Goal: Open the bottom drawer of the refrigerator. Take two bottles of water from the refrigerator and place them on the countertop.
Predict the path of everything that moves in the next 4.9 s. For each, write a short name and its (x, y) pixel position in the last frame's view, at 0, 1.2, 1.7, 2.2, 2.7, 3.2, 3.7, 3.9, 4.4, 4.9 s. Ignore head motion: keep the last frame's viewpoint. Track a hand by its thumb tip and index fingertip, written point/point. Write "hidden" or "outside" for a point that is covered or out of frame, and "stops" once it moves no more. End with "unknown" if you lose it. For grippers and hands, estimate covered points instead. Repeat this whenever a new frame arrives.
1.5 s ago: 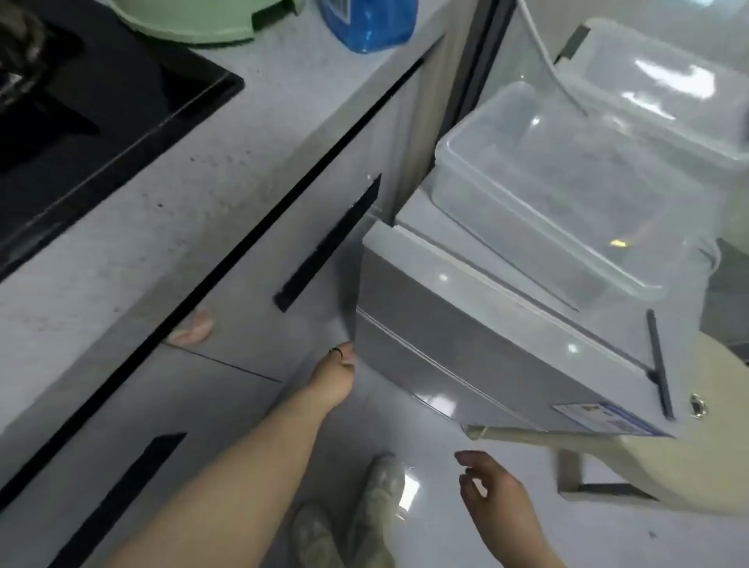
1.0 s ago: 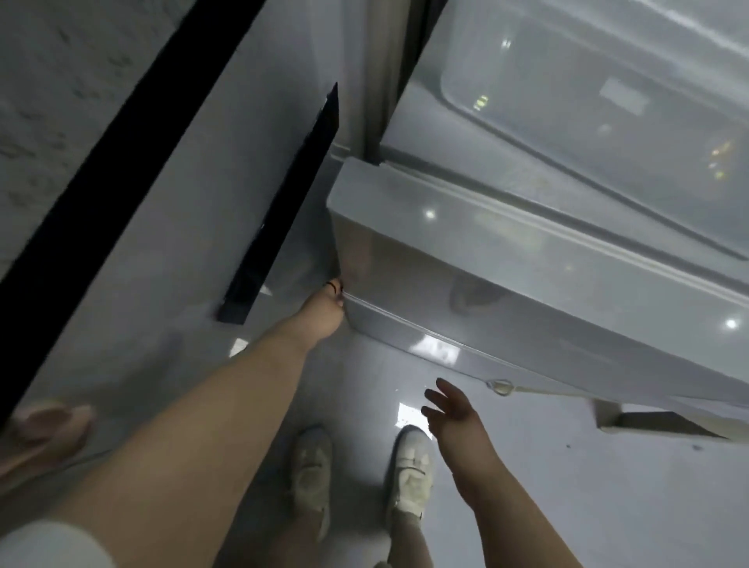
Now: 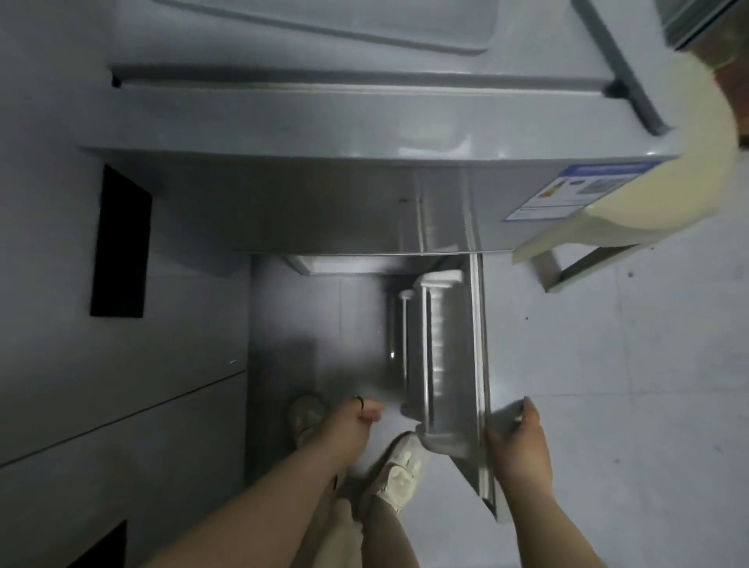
grey lower refrigerator door: (468, 375) (496, 287) stops
blue-label water bottle: hidden (322, 211) (322, 211) (321, 203) (327, 226) (334, 244) (349, 299) (359, 310) (420, 348) hidden
blue-label water bottle: hidden (349, 204) (349, 204) (349, 196) (358, 216) (364, 239) (378, 289) (386, 301) (455, 356) hidden
left hand: (357, 422)/(382, 422) (349, 244)/(353, 250) (338, 222)/(316, 189) (323, 223)/(321, 206) (321, 246)/(333, 221) (344, 248)/(347, 231) (367, 283)/(362, 266) (374, 294)/(375, 283) (439, 349)/(442, 330) unknown
right hand: (484, 420)/(518, 398) (381, 254)/(379, 258) (361, 218)/(379, 194) (346, 219)/(342, 197) (351, 253)/(359, 226) (368, 251)/(372, 234) (376, 272)/(388, 252) (388, 273)/(401, 250) (452, 327)/(467, 296) unknown

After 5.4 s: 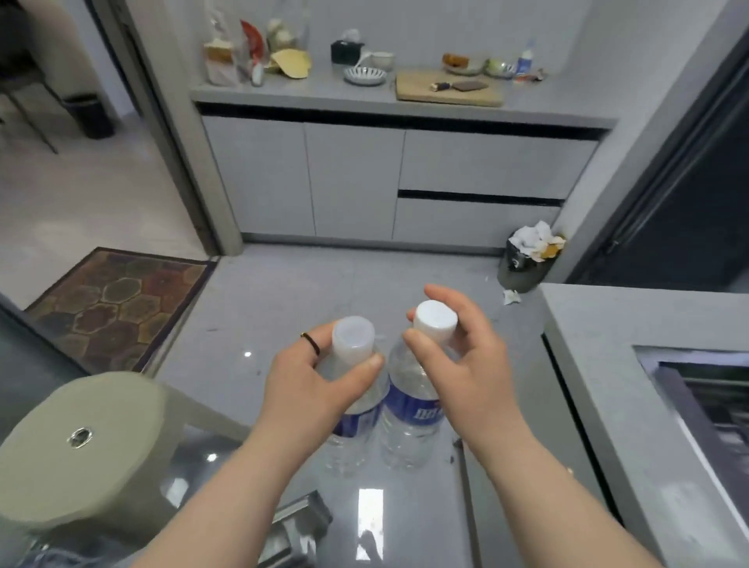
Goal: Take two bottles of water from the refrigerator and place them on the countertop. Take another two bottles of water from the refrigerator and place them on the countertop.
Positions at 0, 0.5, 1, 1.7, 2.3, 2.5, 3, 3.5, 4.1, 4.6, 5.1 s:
blue-label water bottle: (350, 404) (606, 279) outside outside outside outside outside outside hidden hidden hidden
blue-label water bottle: (415, 392) (667, 298) outside outside outside outside outside outside hidden hidden hidden
left hand: (380, 360)/(375, 333) (642, 252)/(639, 228) outside outside outside outside outside (583, 322)/(600, 322) (203, 522)/(203, 522) outside outside
right hand: (396, 339)/(416, 300) (680, 231)/(733, 197) outside outside outside outside outside (608, 324)/(626, 320) (238, 514)/(229, 516) outside outside

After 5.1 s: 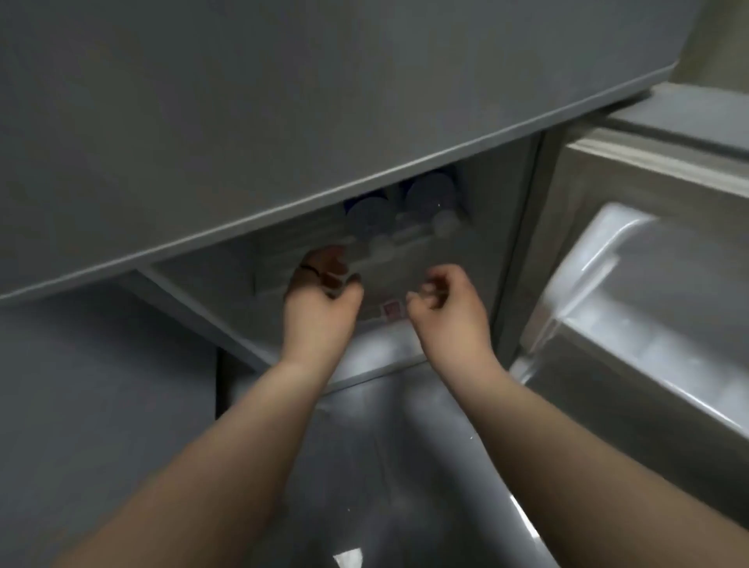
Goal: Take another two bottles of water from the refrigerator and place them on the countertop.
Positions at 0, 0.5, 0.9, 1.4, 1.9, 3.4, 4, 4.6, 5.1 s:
blue-label water bottle: (370, 215) (364, 203) (357, 198) (349, 231) (337, 263) hidden hidden hidden hidden
blue-label water bottle: (432, 199) (424, 195) (407, 199) (401, 204) (395, 234) hidden hidden hidden hidden
left hand: (354, 274)/(344, 249) (362, 250)/(389, 199) (366, 243)/(370, 230) (368, 270)/(375, 234) (361, 292)/(367, 264) unknown
right hand: (405, 291)/(414, 269) (415, 238)/(452, 201) (404, 226)/(440, 200) (397, 227)/(425, 223) (378, 254)/(405, 207) unknown

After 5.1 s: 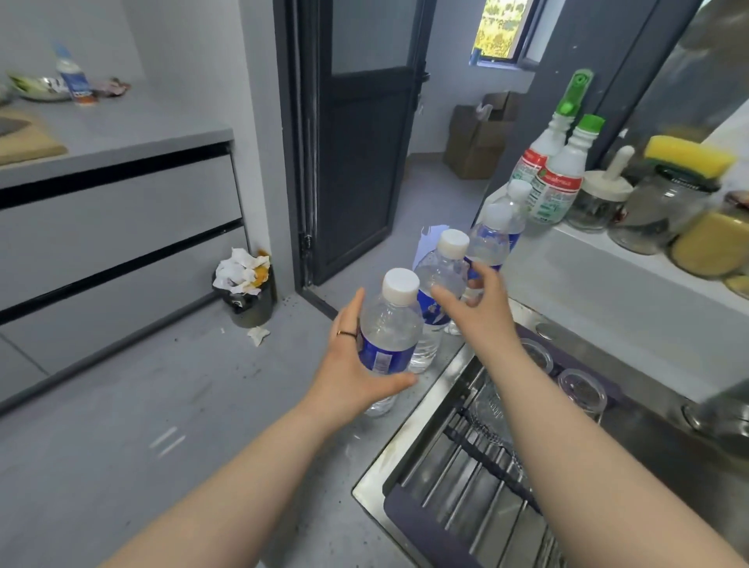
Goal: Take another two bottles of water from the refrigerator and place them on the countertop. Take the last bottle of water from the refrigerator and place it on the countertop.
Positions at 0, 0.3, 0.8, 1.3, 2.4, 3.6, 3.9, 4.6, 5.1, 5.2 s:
blue-label water bottle: (387, 340) (390, 337) (403, 322) stops
left hand: (420, 378)/(368, 285) (403, 386)/(381, 331) (415, 370)/(396, 323) (362, 382)/(346, 358) unknown
right hand: (427, 287)/(459, 262) (402, 319)/(441, 288) (413, 320)/(444, 289) (443, 361)/(441, 365) unknown

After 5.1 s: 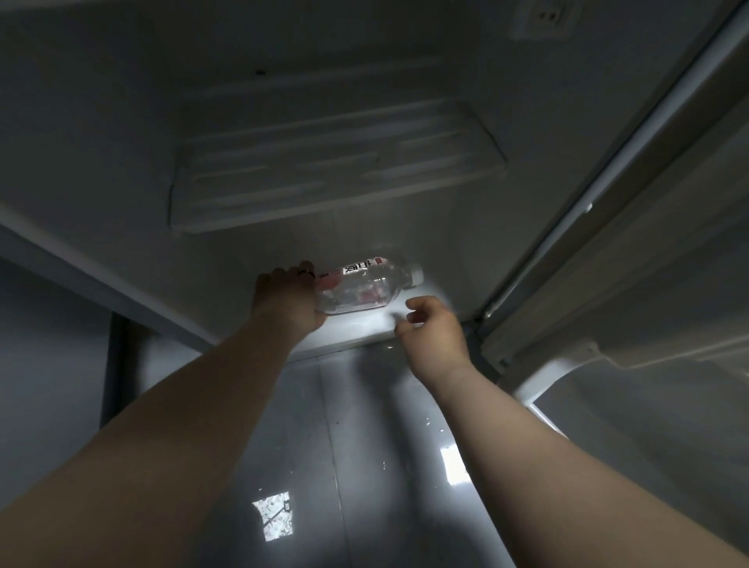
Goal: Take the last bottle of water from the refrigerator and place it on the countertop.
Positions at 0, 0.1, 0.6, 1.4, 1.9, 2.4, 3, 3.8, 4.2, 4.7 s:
red-label clear water bottle: (351, 287) (350, 289) (359, 302) hidden hidden hidden hidden hidden hidden hidden
left hand: (321, 305)/(307, 272) (320, 311)/(306, 279) (380, 378)/(353, 318) unknown
right hand: (399, 316)/(400, 299) (390, 315)/(402, 301) (302, 327)/(348, 270) unknown

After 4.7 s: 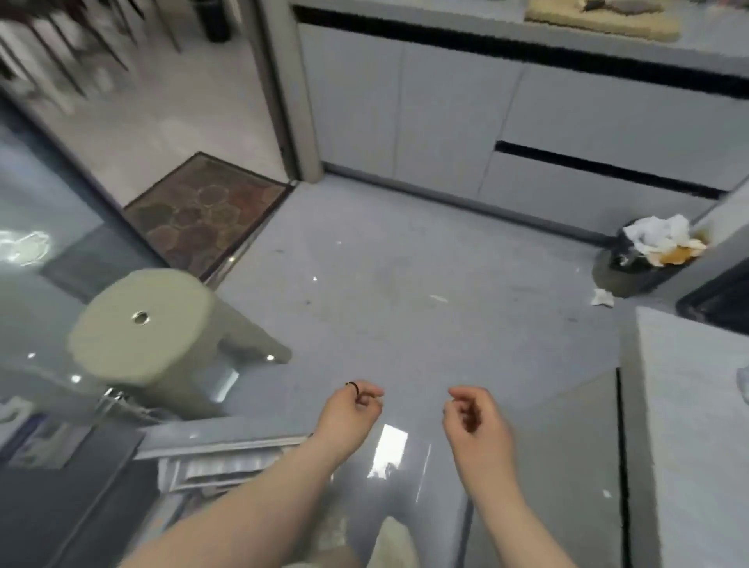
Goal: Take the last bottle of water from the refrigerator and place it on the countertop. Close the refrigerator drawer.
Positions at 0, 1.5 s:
grey lower refrigerator door: (217, 463) (168, 533)
left hand: (374, 401)/(385, 398) (185, 565)/(189, 551)
right hand: (444, 406)/(442, 402) (208, 559)/(210, 546)

